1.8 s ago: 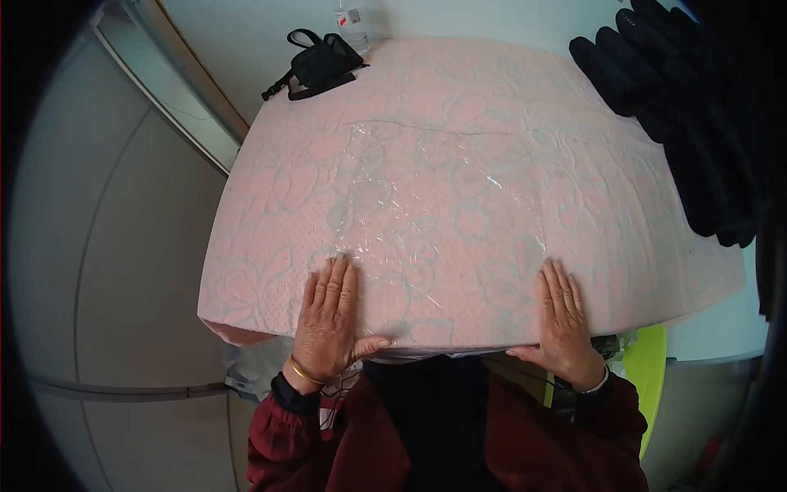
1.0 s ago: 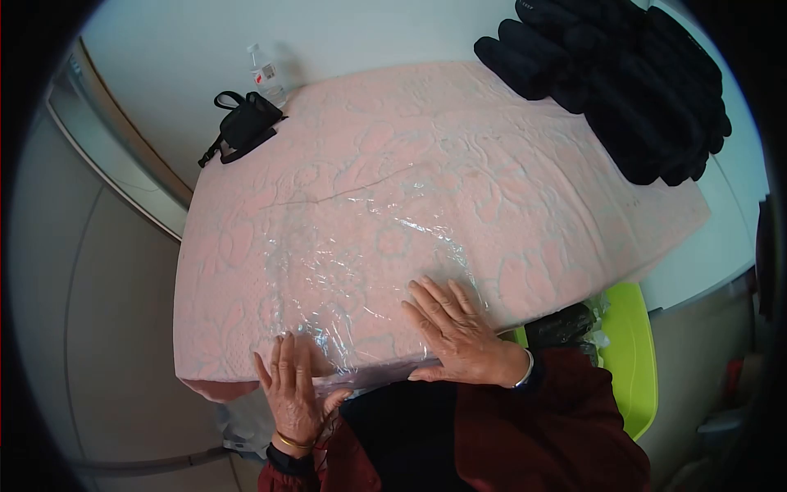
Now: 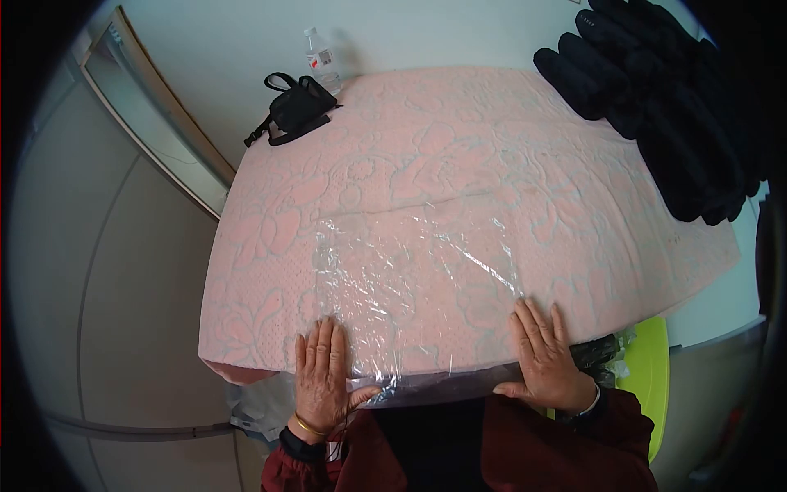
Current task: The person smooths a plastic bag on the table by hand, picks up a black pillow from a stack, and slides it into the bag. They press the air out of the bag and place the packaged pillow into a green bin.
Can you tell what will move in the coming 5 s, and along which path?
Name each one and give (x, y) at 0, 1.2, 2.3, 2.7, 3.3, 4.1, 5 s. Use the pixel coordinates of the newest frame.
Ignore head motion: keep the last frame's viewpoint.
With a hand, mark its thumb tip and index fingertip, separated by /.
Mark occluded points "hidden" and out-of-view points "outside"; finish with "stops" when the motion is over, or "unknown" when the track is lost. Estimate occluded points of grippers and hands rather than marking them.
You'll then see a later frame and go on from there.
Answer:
clear plastic bag with white handle strip: (418, 325) (420, 331) (421, 350) (424, 362) (417, 363) (422, 356) (381, 282)
right hand: (493, 393)/(520, 318) (496, 356)/(516, 282) (488, 363)/(495, 293) (506, 348)/(522, 280) (469, 337)/(467, 275) (512, 297)/(520, 251) (623, 130)/(589, 120)

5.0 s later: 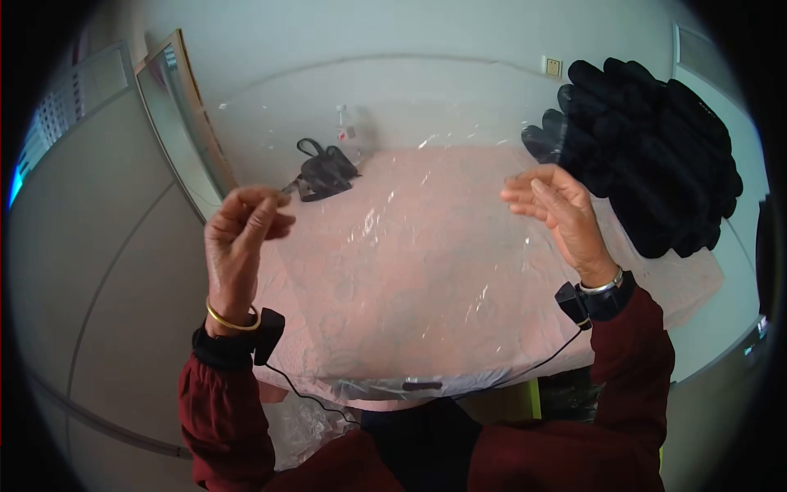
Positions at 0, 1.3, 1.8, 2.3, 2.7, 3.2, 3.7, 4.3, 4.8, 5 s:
clear plastic bag with white handle strip: (400, 264) (407, 266) (405, 267) (405, 267) (403, 270) (401, 275) (393, 272) (421, 276) (456, 296) (448, 284)
left hand: (278, 204)/(283, 202) (331, 358)/(336, 343) (340, 379)/(343, 360) (356, 390)/(361, 376) (435, 397)/(420, 361) (447, 394)/(439, 365) (392, 376)/(358, 331) (400, 389)/(377, 346) (408, 403)/(415, 396) (352, 357)/(360, 355)
right hand: (537, 180)/(519, 179) (495, 345)/(485, 331) (514, 335)/(496, 324) (465, 382)/(459, 352) (440, 395)/(432, 363) (444, 368)/(443, 326) (453, 388)/(456, 322) (472, 377)/(488, 327) (451, 420)/(444, 390) (470, 394)/(464, 361)

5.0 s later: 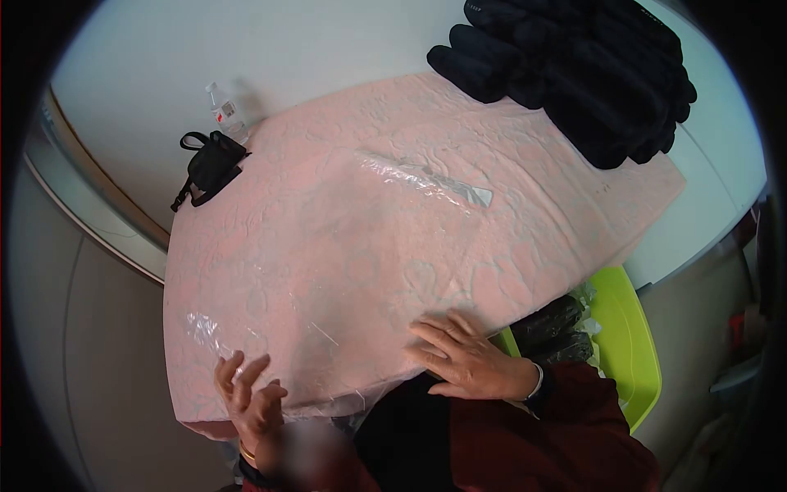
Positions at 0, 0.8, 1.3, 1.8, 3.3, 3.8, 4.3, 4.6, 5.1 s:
clear plastic bag with white handle strip: (363, 268) (367, 262) (360, 269) (347, 296) (324, 316) (321, 321) (316, 315) (318, 318) (325, 318)
left hand: (283, 390)/(288, 388) (318, 398)/(303, 374) (314, 392)/(306, 373) (248, 398)/(243, 386) (263, 403)/(221, 373) (394, 389)/(335, 338) (309, 387)/(264, 343) (257, 387)/(216, 355) (316, 363)/(258, 304)
right hand: (430, 390)/(411, 360) (433, 370)/(418, 342) (471, 304)/(461, 286) (470, 304)/(461, 286) (465, 342)/(469, 278) (434, 353)/(430, 283) (442, 347)/(431, 283) (460, 329)/(453, 268) (442, 279)/(421, 232)

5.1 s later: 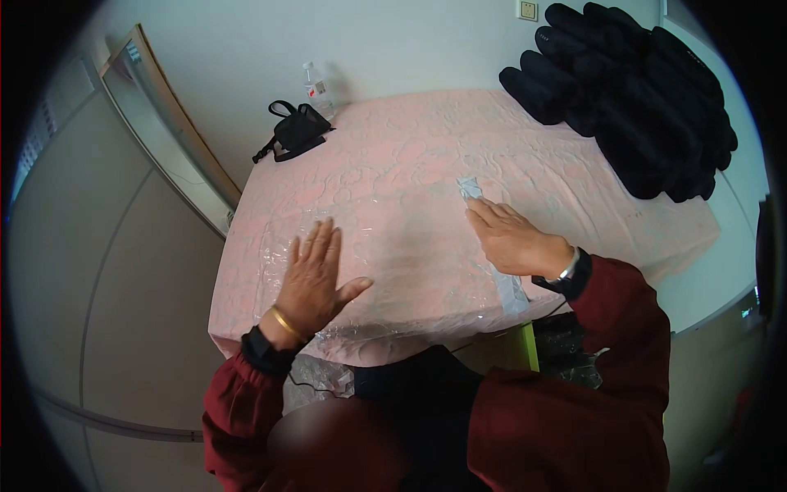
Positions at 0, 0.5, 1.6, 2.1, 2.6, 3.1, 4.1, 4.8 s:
clear plastic bag with white handle strip: (381, 258) (378, 255) (408, 251) (409, 251) (413, 243) (409, 252) (379, 243) (361, 248)
left hand: (369, 282)/(334, 228) (424, 291)/(402, 246) (447, 235)/(427, 202) (344, 234)/(325, 207) (374, 234)/(349, 199) (348, 260)/(327, 223) (475, 322)/(459, 266) (321, 297)/(299, 268)
right hand: (482, 245)/(472, 206) (455, 272)/(455, 226) (436, 208)/(436, 187) (456, 213)/(462, 180) (447, 246)/(448, 200) unknown

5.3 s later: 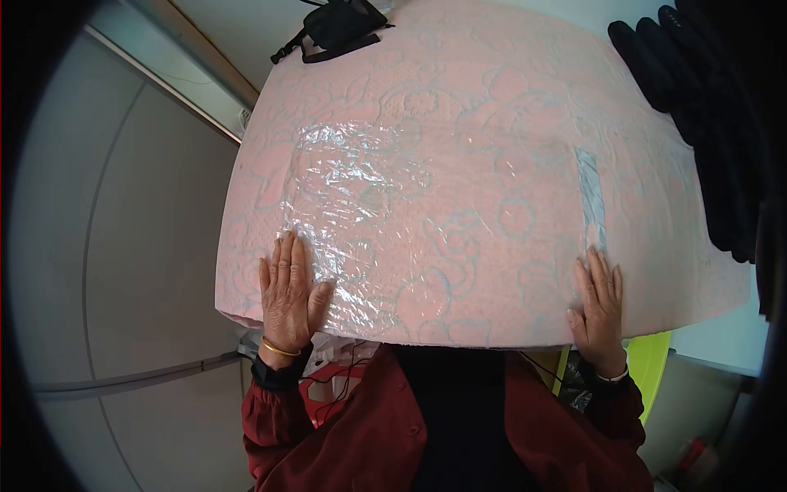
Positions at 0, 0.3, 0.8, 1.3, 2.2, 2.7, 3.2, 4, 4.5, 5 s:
clear plastic bag with white handle strip: (443, 234) (452, 253) (455, 261) (451, 244) (455, 282) (456, 280) (453, 282) (459, 338) (462, 327) (458, 325)
left hand: (330, 284)/(297, 241) (338, 327)/(295, 283) (504, 382)/(522, 299) (402, 333)/(382, 254) (423, 387)/(373, 314) (476, 347)/(453, 263) (339, 283)/(290, 237) (518, 364)/(503, 281) (427, 310)/(390, 238) (307, 271)/(266, 237)
right hand: (573, 310)/(582, 262) (585, 338)/(595, 295) (498, 366)/(517, 297) (537, 343)/(566, 262) (532, 367)/(567, 302) (521, 353)/(546, 270) (555, 330)/(585, 257) (489, 361)/(516, 285) (532, 326)/(557, 251) (589, 299)/(612, 249)

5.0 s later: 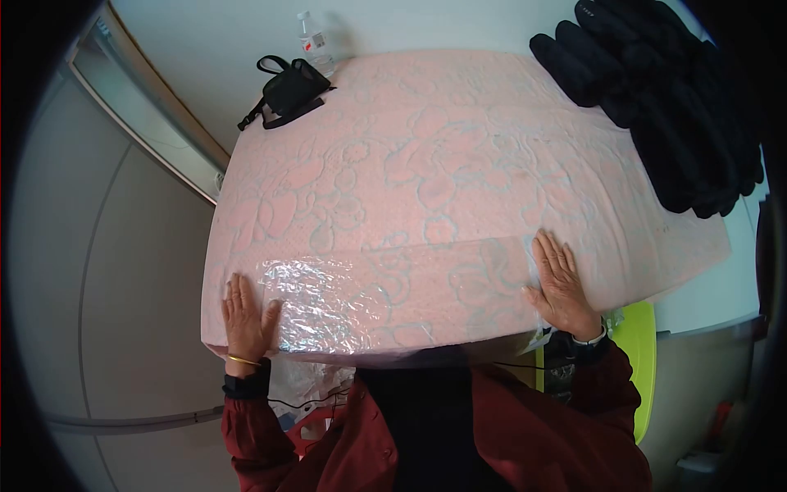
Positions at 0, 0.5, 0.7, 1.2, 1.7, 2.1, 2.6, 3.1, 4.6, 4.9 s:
clear plastic bag with white handle strip: (403, 332) (405, 334) (406, 334) (410, 333) (421, 335) (425, 322) (304, 172) (357, 221) (375, 236) (371, 237)
left hand: (275, 303)/(240, 277) (492, 345)/(479, 284) (471, 337)/(448, 270) (327, 311)/(283, 268) (305, 296)/(284, 262) (295, 282)/(289, 272) (236, 263)/(236, 262) (300, 310)/(291, 291) (338, 346)/(331, 319) (324, 348)/(313, 329)
right hand: (529, 290)/(540, 239) (494, 327)/(500, 271) (503, 322)/(511, 266) (501, 322)/(510, 264) (551, 287)/(559, 246) (558, 295)/(564, 258) (527, 313)/(533, 270) (495, 319)/(509, 268) (456, 335)/(452, 318) (435, 352)/(429, 320)

